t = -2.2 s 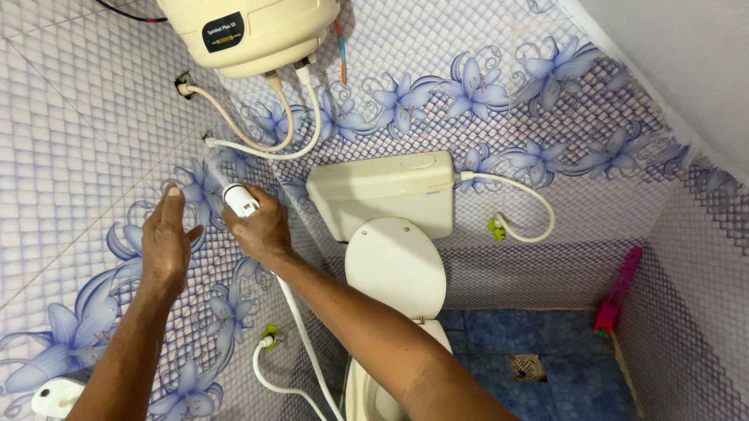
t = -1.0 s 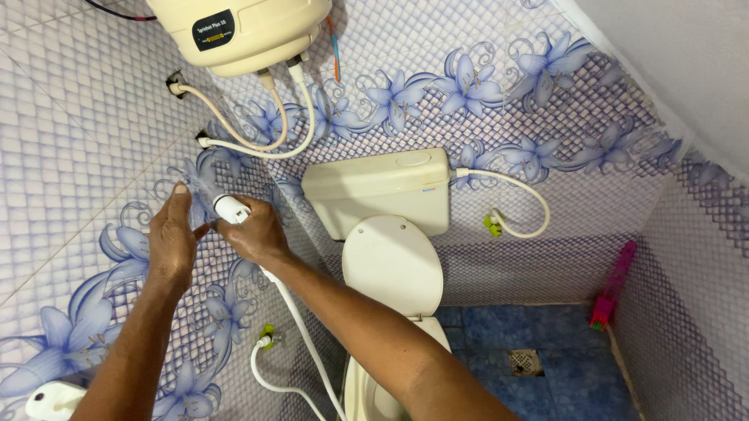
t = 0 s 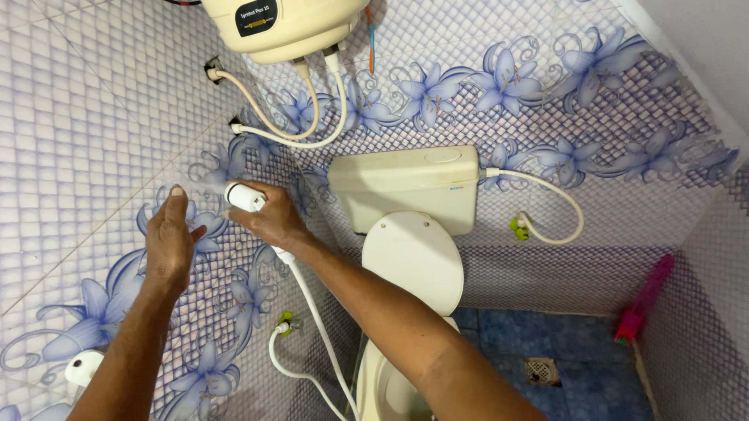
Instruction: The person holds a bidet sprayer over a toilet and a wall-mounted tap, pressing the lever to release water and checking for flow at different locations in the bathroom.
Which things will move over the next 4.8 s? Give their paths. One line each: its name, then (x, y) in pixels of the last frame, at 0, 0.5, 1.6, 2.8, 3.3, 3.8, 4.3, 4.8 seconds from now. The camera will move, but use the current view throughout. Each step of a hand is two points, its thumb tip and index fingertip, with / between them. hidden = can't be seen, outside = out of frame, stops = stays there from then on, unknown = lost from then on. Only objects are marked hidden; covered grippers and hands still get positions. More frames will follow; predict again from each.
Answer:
white bidet sprayer with hose: (247, 199) (241, 193) (203, 208) (137, 270) (79, 334) (3, 412) outside (142, 402)
left hand: (175, 191)/(179, 195) (178, 190)/(184, 195) (73, 226)/(88, 224) (4, 335)/(39, 320) outside outside outside (76, 377)/(86, 367)
right hand: (233, 211)/(236, 186) (223, 206)/(228, 183) (185, 227)/(184, 199) (115, 306)/(99, 271) (59, 364)/(34, 325) outside outside (125, 418)/(114, 382)

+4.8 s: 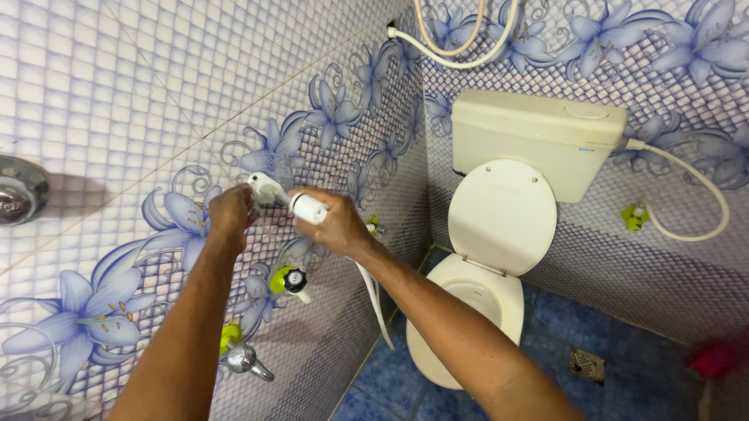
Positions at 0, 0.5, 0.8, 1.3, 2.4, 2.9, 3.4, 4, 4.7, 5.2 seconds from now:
white bidet sprayer with hose: (309, 209) (314, 204) (313, 215) (329, 216) (327, 223) (321, 239) (326, 278) (335, 246) (350, 239) (317, 227)
left hand: (246, 190)/(252, 186) (261, 188)/(273, 187) (262, 176)/(270, 176) (252, 177)/(265, 186) (273, 187)/(257, 204) (279, 213)/(291, 218) (288, 230)/(304, 229) (291, 197)/(303, 189) (331, 192)/(342, 192) (265, 163)/(274, 163)
right hand: (298, 215)/(295, 188) (296, 217)/(292, 192) (303, 222)/(301, 196) (318, 226)/(315, 202) (315, 229)/(315, 204) (306, 248)/(305, 221) (305, 292)/(303, 264) (313, 261)/(314, 233) (336, 245)/(338, 218) (297, 237)/(297, 211)

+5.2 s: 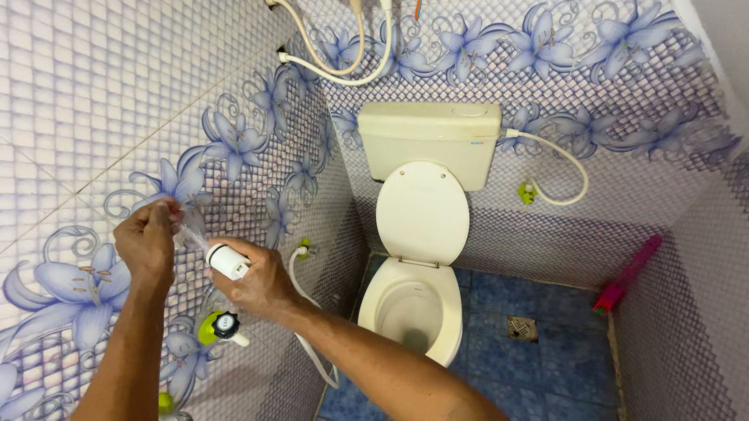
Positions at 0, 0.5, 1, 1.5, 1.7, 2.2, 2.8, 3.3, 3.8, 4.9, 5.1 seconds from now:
white bidet sprayer with hose: (229, 262) (204, 304) (170, 393) outside outside outside outside outside outside (267, 338) (270, 347)
left hand: (160, 205)/(171, 203) (133, 260)/(156, 252) (108, 340)/(131, 325) (183, 409)/(172, 397) (184, 406)/(171, 413) (195, 408)/(157, 412) outside/(144, 415) outside/(183, 414) (183, 414)/(178, 398) (223, 315)/(223, 315) (211, 317)/(217, 320)
right hand: (208, 278)/(203, 250) (187, 316)/(184, 286) (150, 419)/(140, 372) outside outside outside outside outside outside (259, 349)/(249, 330) (264, 356)/(254, 340)

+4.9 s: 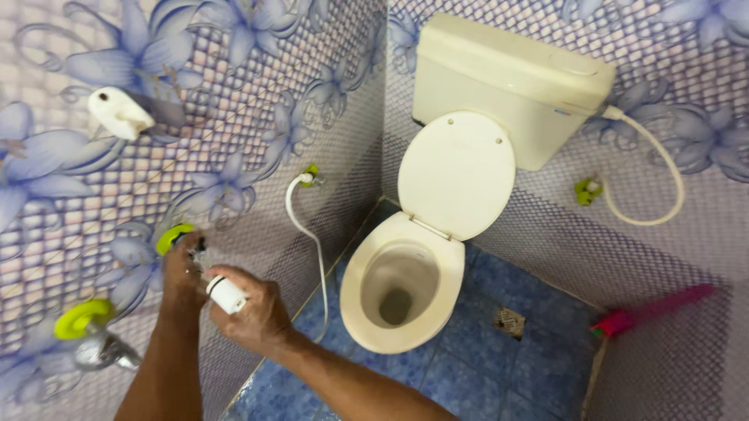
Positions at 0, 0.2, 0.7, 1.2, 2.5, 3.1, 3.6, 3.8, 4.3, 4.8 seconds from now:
white bidet sprayer with hose: (227, 295) (229, 305) (246, 292) (240, 273) (277, 132) (350, 52) outside outside outside outside
left hand: (196, 233)/(197, 232) (184, 230)/(190, 235) (169, 229)/(172, 250) (207, 238)/(208, 227) (217, 80)/(239, 77) (289, 14)/(297, 20) outside/(316, 9) outside outside outside
right hand: (213, 306)/(205, 279) (218, 314)/(211, 291) (232, 302)/(223, 275) (225, 289)/(214, 260) (241, 143)/(253, 107) (335, 58)/(364, 12) outside outside outside outside

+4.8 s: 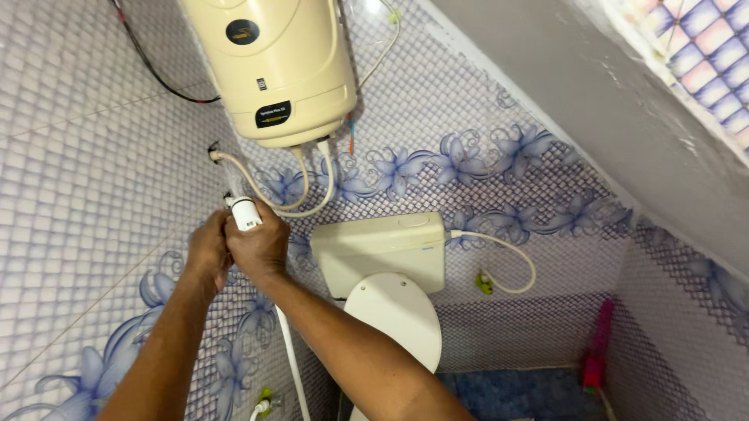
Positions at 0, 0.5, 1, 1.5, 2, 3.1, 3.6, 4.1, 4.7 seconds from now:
white bidet sprayer with hose: (246, 214) (269, 197) (294, 157) (336, 135) (359, 164) (365, 187) (396, 169) (392, 151) (399, 96)
left hand: (225, 211)/(239, 220) (220, 168)/(225, 178) (227, 152)/(236, 160) (275, 128)/(272, 131) (328, 144)/(331, 154) (328, 158)/(335, 157) (354, 152)/(360, 155) (351, 119)/(360, 126) (377, 49)/(382, 64)
right hand: (231, 216)/(240, 203) (256, 204)/(262, 188) (281, 164)/(290, 143) (322, 143)/(332, 121) (352, 170)/(364, 164) (357, 186)/(364, 166) (377, 172)/(385, 157) (376, 152)/(384, 136) (379, 102)/(393, 79)

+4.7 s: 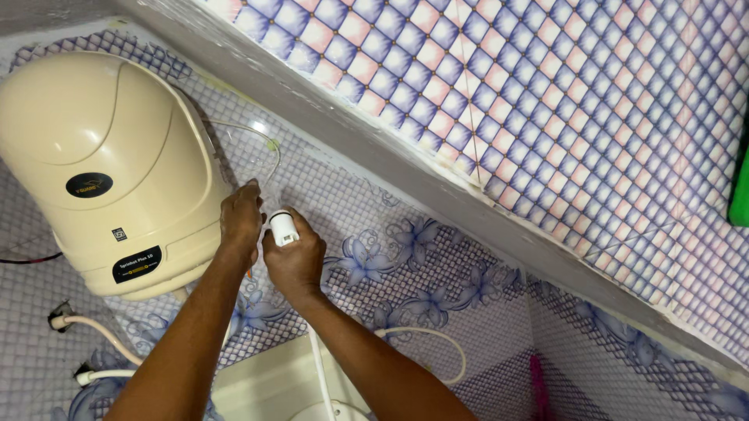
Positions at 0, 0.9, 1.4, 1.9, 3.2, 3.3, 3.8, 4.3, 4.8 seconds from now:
white bidet sprayer with hose: (283, 228) (321, 246) (331, 264) (271, 193) (317, 230) (329, 226) (371, 237) (313, 284) (341, 234)
left hand: (255, 186)/(263, 198) (285, 281)/(288, 265) (281, 339)/(286, 315) (275, 228)/(276, 223) (301, 245)/(311, 248) (306, 243)/(315, 247) (318, 248)/(327, 249) (293, 258)/(298, 253) (275, 268)/(280, 268)
right hand: (263, 238)/(274, 213) (308, 248)/(319, 228) (315, 266)/(325, 243) (260, 204)/(273, 177) (312, 233)/(317, 210) (319, 231)/(325, 209) (352, 239)/(361, 221) (308, 288)/(313, 259) (319, 236)/(329, 216)

